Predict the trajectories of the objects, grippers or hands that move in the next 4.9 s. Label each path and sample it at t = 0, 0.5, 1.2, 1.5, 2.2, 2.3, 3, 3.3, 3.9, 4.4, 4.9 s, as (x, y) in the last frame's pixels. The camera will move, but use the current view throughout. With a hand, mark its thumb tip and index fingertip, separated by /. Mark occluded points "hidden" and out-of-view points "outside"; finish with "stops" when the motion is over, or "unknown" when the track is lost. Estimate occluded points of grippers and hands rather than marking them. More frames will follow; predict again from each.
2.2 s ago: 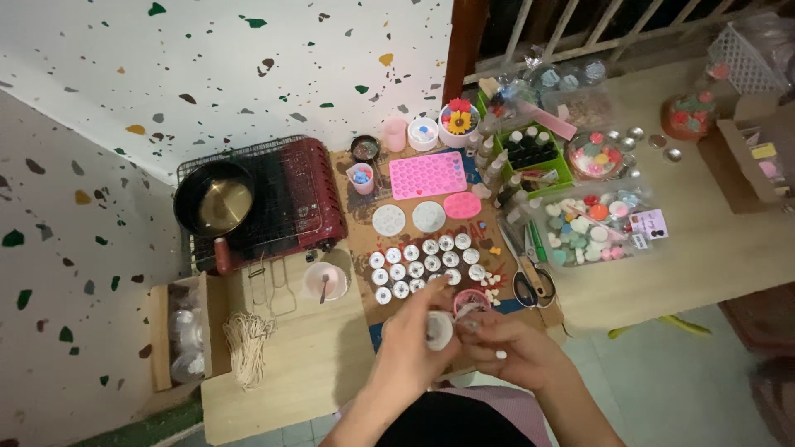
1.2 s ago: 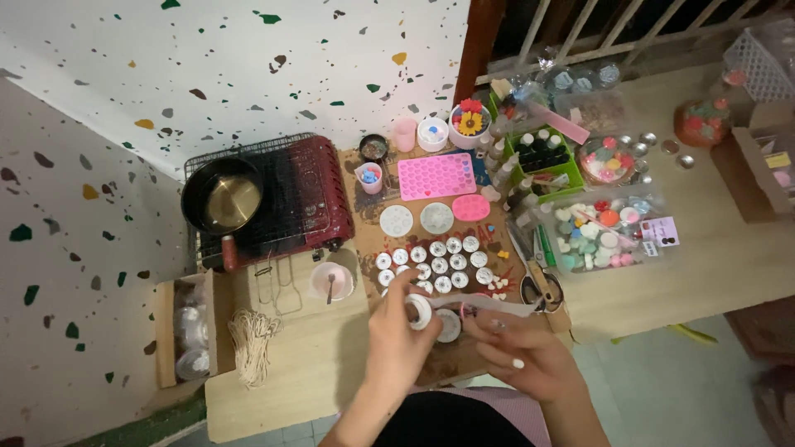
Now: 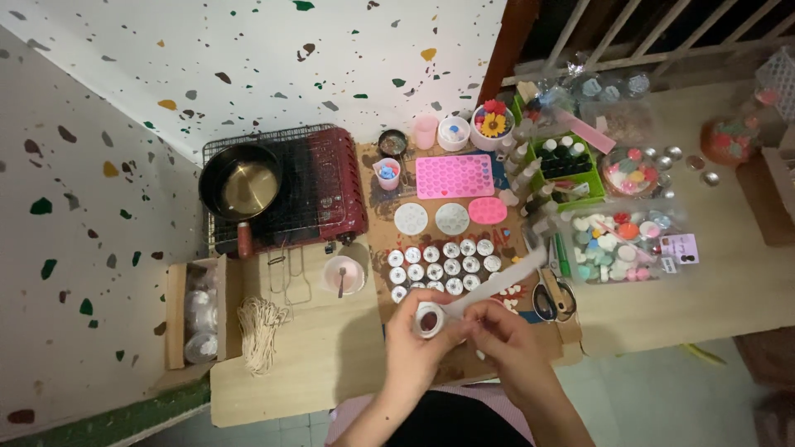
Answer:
white roll of glue dot tape: (429, 320) (380, 301) (310, 341) (311, 338) (307, 337) (306, 339) (348, 339) (364, 346) (431, 306) (446, 319) (439, 336)
small metal wick holder: (470, 322) hidden hidden hidden hidden hidden (485, 245) stops
small metal wick holder: hidden hidden hidden hidden hidden hidden hidden hidden (458, 344) (471, 324) (484, 317)
left hand: (466, 329)/(449, 305) (401, 294)/(387, 281) (299, 330)/(305, 322) (300, 328)/(306, 320) (296, 328)/(300, 319) (294, 331)/(298, 321) (344, 322)/(342, 314) (359, 323)/(362, 313) (424, 296)/(428, 292) (420, 290)/(445, 284) (443, 346)/(439, 288)
right hand: (470, 330)/(467, 324) (501, 307)/(488, 296) (489, 242)/(488, 239) (487, 242)/(484, 238) (481, 242)/(481, 241) (483, 244)/(482, 237) (481, 321)/(484, 305) (482, 309)/(485, 304) (468, 347)/(463, 347) (477, 343)/(473, 335) (497, 317)/(487, 314)

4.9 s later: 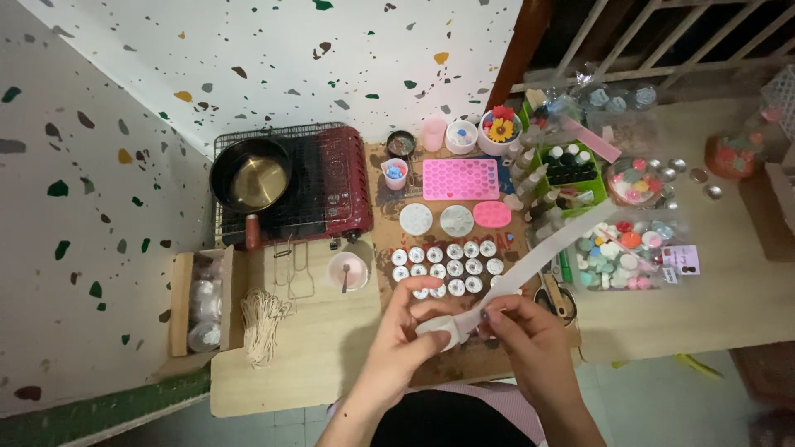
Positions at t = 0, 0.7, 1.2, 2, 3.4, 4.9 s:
white roll of glue dot tape: (439, 333) (441, 326) (447, 321) (440, 356) (405, 327) (348, 313)
small metal wick holder: (483, 315) (466, 307) (463, 300) (478, 346) hidden (485, 261)
left hand: (442, 343)/(439, 285) (448, 336)/(430, 284) (452, 335)/(423, 280) (439, 380)/(446, 282) (423, 339)/(425, 292) (353, 297)/(339, 279)
right hand: (496, 316)/(486, 312) (471, 317)/(471, 309) (469, 311)/(469, 299) (484, 342)/(480, 343) (520, 305)/(515, 290) (488, 262)/(489, 263)

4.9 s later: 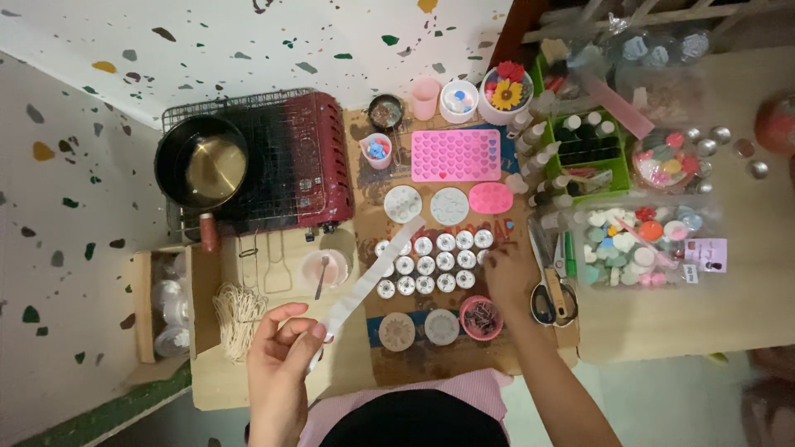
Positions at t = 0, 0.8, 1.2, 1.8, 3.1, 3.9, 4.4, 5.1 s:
white roll of glue dot tape: (313, 351) (321, 365) (328, 375) (370, 365) (416, 372) (406, 418) (410, 407) (404, 410)
small metal wick holder: hidden hidden hidden (501, 318) hidden (462, 376) (439, 379) (441, 372)
left hand: (318, 333)/(304, 308) (313, 351)/(321, 318) (319, 362)/(327, 327) (364, 359)/(367, 324) (414, 375)/(404, 322) (405, 432)/(397, 340) (418, 423)/(396, 342) (413, 429)/(391, 334)
right hand: (489, 260)/(489, 260) (486, 324)/(485, 309) (490, 317)/(491, 308) (504, 323)/(507, 321) (417, 432)/(417, 428) (473, 385)/(467, 379) (446, 389)/(448, 382) (442, 383)/(442, 378)

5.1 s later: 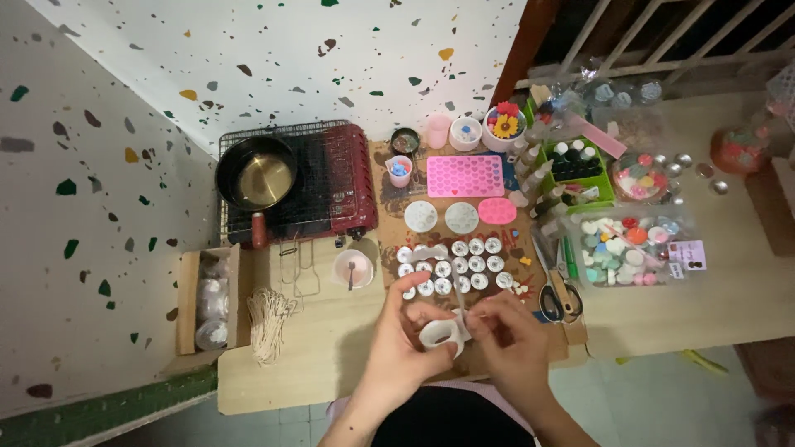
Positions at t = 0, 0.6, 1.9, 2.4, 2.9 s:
white roll of glue dot tape: (441, 338) (444, 348) (362, 320) (339, 320) (366, 321)
small metal wick holder: (467, 315) (475, 346) (500, 276) stops
left hand: (449, 354)/(427, 276) (450, 365)/(445, 288) (363, 305)/(346, 284) (335, 306)/(320, 291) (371, 329)/(355, 276)
right hand: (469, 324)/(469, 319) (484, 349)/(471, 345) (504, 277)/(505, 275) (501, 275)/(499, 278) (501, 276)/(505, 265)

